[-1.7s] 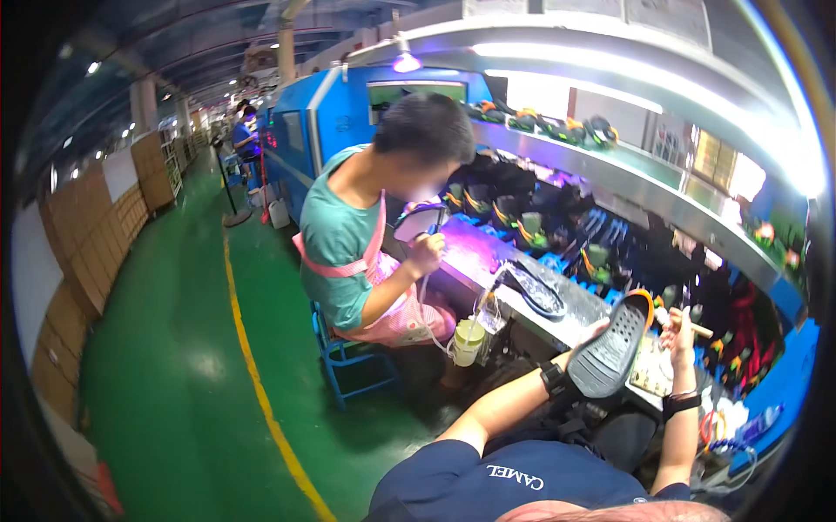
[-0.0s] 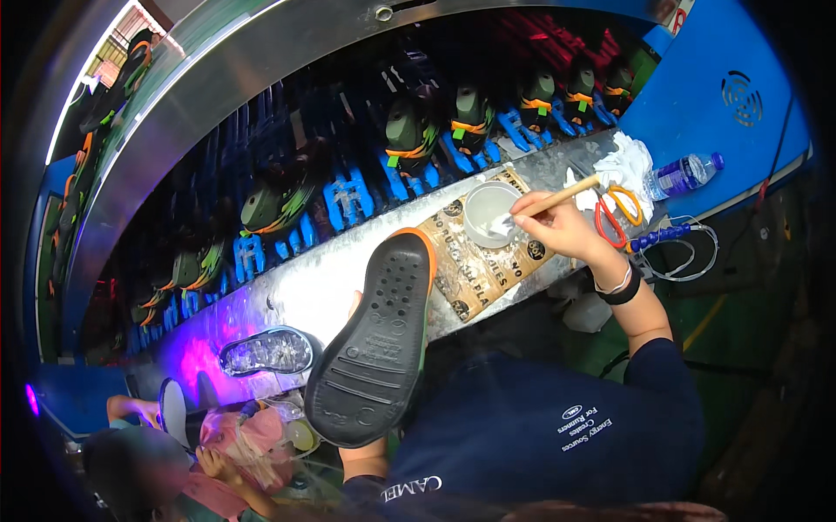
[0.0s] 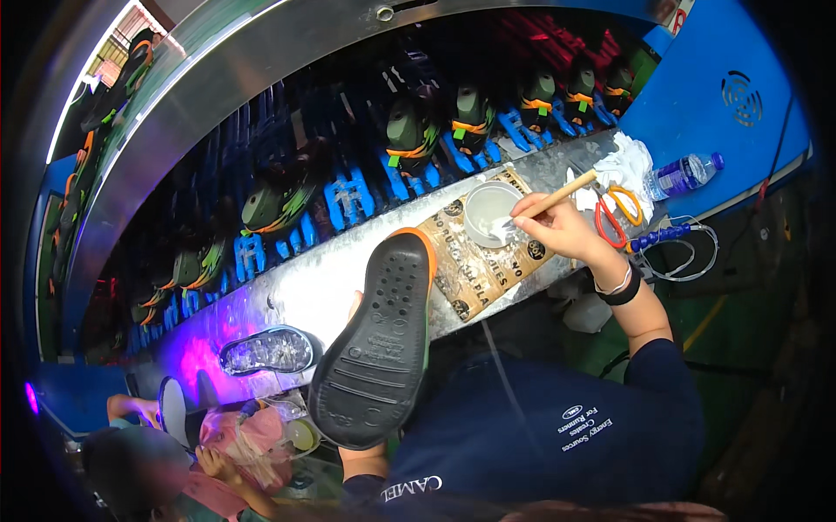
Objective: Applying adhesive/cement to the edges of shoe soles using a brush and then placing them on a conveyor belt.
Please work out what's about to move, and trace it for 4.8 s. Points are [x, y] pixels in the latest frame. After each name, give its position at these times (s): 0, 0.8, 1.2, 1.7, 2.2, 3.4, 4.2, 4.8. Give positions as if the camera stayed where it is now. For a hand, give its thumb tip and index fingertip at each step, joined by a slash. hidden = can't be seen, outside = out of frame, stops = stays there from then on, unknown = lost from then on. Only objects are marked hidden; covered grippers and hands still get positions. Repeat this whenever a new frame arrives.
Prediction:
wooden-handled adhesive brush: [545, 202] [520, 235] [517, 236] [517, 237] [515, 224] [481, 241] [477, 316] [495, 213]
black sole with orange and green trim: [376, 337] [432, 351] [423, 350] [437, 330] [435, 326] [425, 320] [377, 295] [377, 317]
left hand: [352, 294]/[405, 287] [391, 297]/[441, 294] [385, 291]/[431, 286] [388, 289]/[420, 273] [387, 289]/[402, 259] [380, 291]/[371, 243] [338, 278]/[327, 219] [320, 297]/[343, 246]
right hand: [518, 220]/[519, 215] [468, 246]/[472, 237] [465, 242]/[470, 234] [469, 258]/[473, 252] [466, 244]/[467, 239] [425, 258]/[431, 251] [427, 340]/[445, 335] [429, 232]/[430, 230]

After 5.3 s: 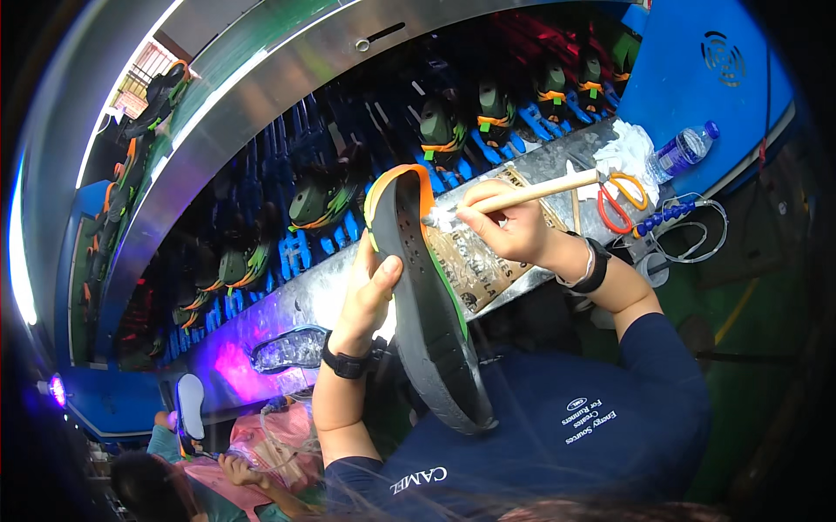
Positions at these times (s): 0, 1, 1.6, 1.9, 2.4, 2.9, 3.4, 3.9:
wooden-handled adhesive brush: [520, 196] [639, 205] [645, 195] [633, 186] [627, 177] [608, 172] [629, 183] [538, 170]
black sole with orange and green trim: [425, 298] [218, 202] outside outside outside outside outside hidden
black sole with orange and green trim: hidden [152, 78] [152, 78] [152, 78] [156, 80] [182, 48] [177, 33] [377, 329]
left hand: [396, 262]/[395, 215] [220, 266]/[161, 231] [231, 75]/[224, 72] [141, 126]/[135, 144] [141, 107]/[144, 109] [165, 117]/[153, 106] [181, 46]/[178, 69] [349, 291]/[414, 285]
right hand: [466, 218]/[466, 215] [605, 208]/[605, 206] [610, 195]/[611, 194] [604, 184]/[605, 185] [600, 172]/[601, 174] [580, 173]/[580, 175] [583, 188]/[583, 190] [513, 187]/[518, 186]

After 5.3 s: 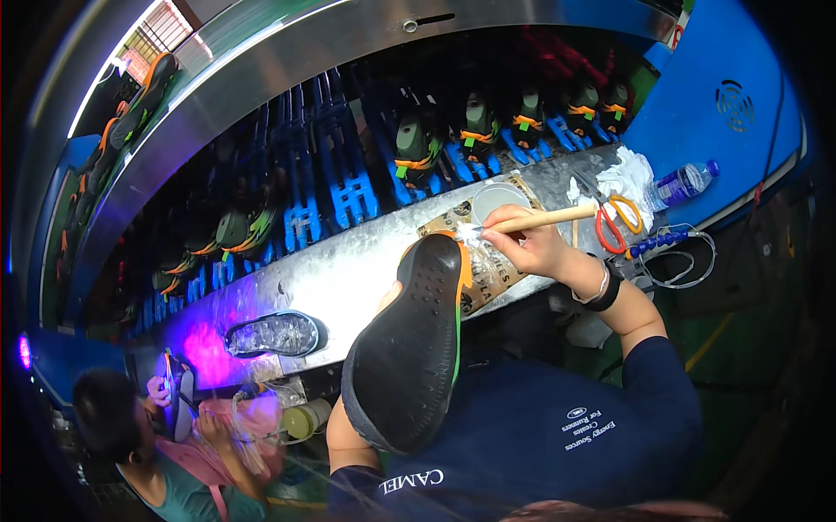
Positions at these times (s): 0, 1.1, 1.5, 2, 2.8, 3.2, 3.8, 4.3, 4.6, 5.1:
wooden-handled adhesive brush: [530, 221] [527, 234] [515, 233] [522, 232] [513, 228] [518, 255] [517, 307] [598, 242] [607, 241] [609, 229]
black sole with orange and green trim: [410, 342] [422, 335] [427, 334] [426, 330] [427, 327] [422, 315] [403, 300] [287, 249] [192, 90] outside
left hand: [405, 282]/[447, 289] [398, 275]/[434, 280] [406, 277]/[431, 265] [403, 277]/[422, 261] [408, 278]/[416, 254] [404, 270]/[398, 235] [383, 270]/[361, 226] [242, 266]/[244, 205] [206, 106]/[160, 82] [305, 4]/outside
right hand: [486, 236]/[488, 230] [485, 263]/[484, 258] [473, 245]/[478, 242] [475, 252]/[478, 247] [468, 245]/[471, 242] [464, 278]/[467, 276] [463, 335]/[469, 331] [544, 261]/[543, 256] [564, 254]/[563, 253] [572, 236]/[571, 235]

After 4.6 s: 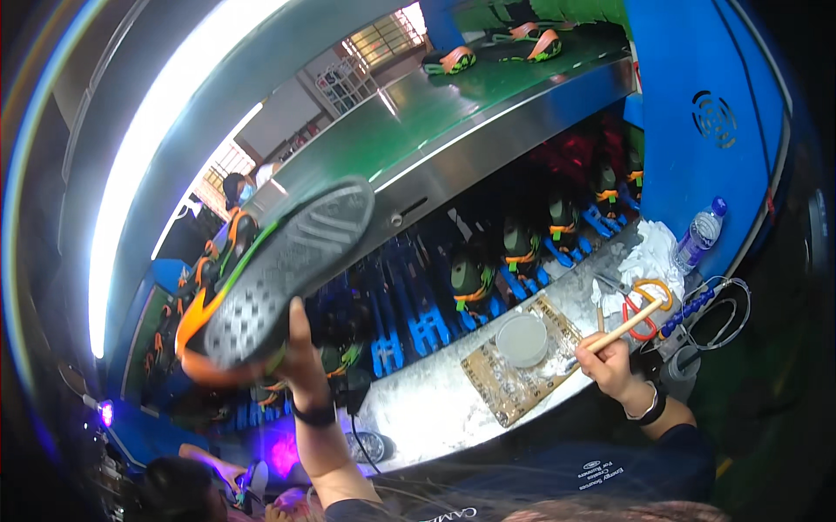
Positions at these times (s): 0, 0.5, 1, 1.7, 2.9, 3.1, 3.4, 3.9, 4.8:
wooden-handled adhesive brush: [617, 333] [620, 319] [605, 325] [606, 337] [547, 325] [550, 326] [531, 351] [522, 359] [523, 366]
black sole with orange and green trim: [277, 281] [404, 79] stops
black sole with orange and green trim: [238, 245] [238, 245] [225, 252] [212, 255] [391, 374] [392, 367] [402, 361] [396, 358] [392, 360]
left hand: [293, 303]/[256, 286] [339, 199]/[325, 189] [229, 272]/[205, 280] [224, 262]/[202, 250] [398, 408]/[382, 378] [420, 412]/[400, 382] [430, 412]/[416, 391] [435, 416]/[415, 393] [432, 412]/[407, 388]
right hand: [579, 355]/[579, 354] [587, 336]/[587, 336] [576, 341]/[577, 339] [572, 351]/[573, 350] [527, 345]/[531, 342] [522, 348]/[524, 347] [502, 382]/[502, 377] [490, 381]/[491, 379] [489, 390]/[492, 387]

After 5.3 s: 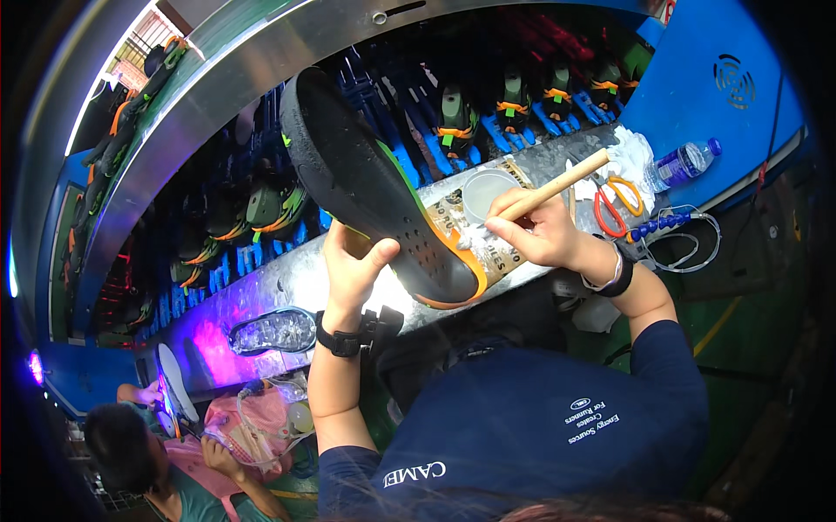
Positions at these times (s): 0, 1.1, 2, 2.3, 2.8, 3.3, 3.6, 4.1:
wooden-handled adhesive brush: [539, 196] [530, 205] [631, 182] [674, 223] [639, 200] [629, 200] [623, 204] [600, 186]
black sole with orange and green trim: [379, 193] [409, 207] [418, 234] outside outside outside outside hidden
black sole with orange and green trim: hidden hidden hidden [101, 127] [101, 127] [86, 118] hidden [51, 154]
left hand: [396, 246]/[373, 200] [419, 259]/[402, 210] [382, 238]/[401, 205] outside [104, 142]/[85, 157] [113, 113]/[85, 150] unknown
right hand: [495, 227]/[494, 224] [471, 209]/[475, 209] [582, 179]/[584, 172] [638, 212]/[638, 211] [605, 191]/[607, 190] [594, 195]/[597, 193] [588, 200]/[590, 196] [557, 190]/[557, 192]

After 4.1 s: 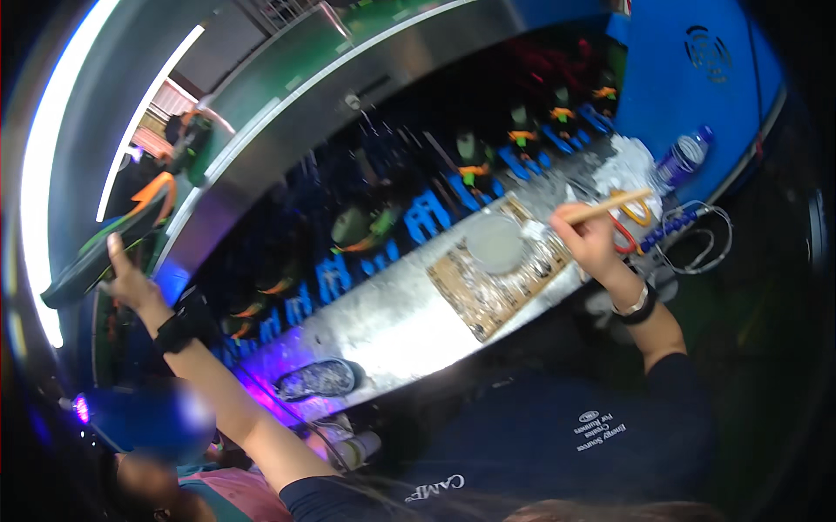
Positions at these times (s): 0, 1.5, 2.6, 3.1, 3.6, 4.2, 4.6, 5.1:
wooden-handled adhesive brush: [594, 210] [520, 265] [520, 268] [511, 262] [511, 258] [504, 291] [502, 274] [486, 282]
black sole with orange and green trim: [111, 244] [363, 281] [339, 305] [345, 278] [359, 280] [387, 287] [406, 290] [414, 295]
left hand: [114, 233]/[108, 238] [414, 334]/[394, 308] [418, 343]/[388, 307] [401, 326]/[375, 298] [382, 316]/[363, 279] [401, 324]/[386, 286] [421, 335]/[404, 286] [427, 337]/[408, 284]
right hand: [554, 223]/[555, 223] [477, 293]/[478, 287] [478, 289]/[479, 285] [474, 295]/[475, 291] [468, 287]/[467, 282] [451, 298]/[453, 294] [444, 277]/[448, 273] [435, 274]/[439, 269]

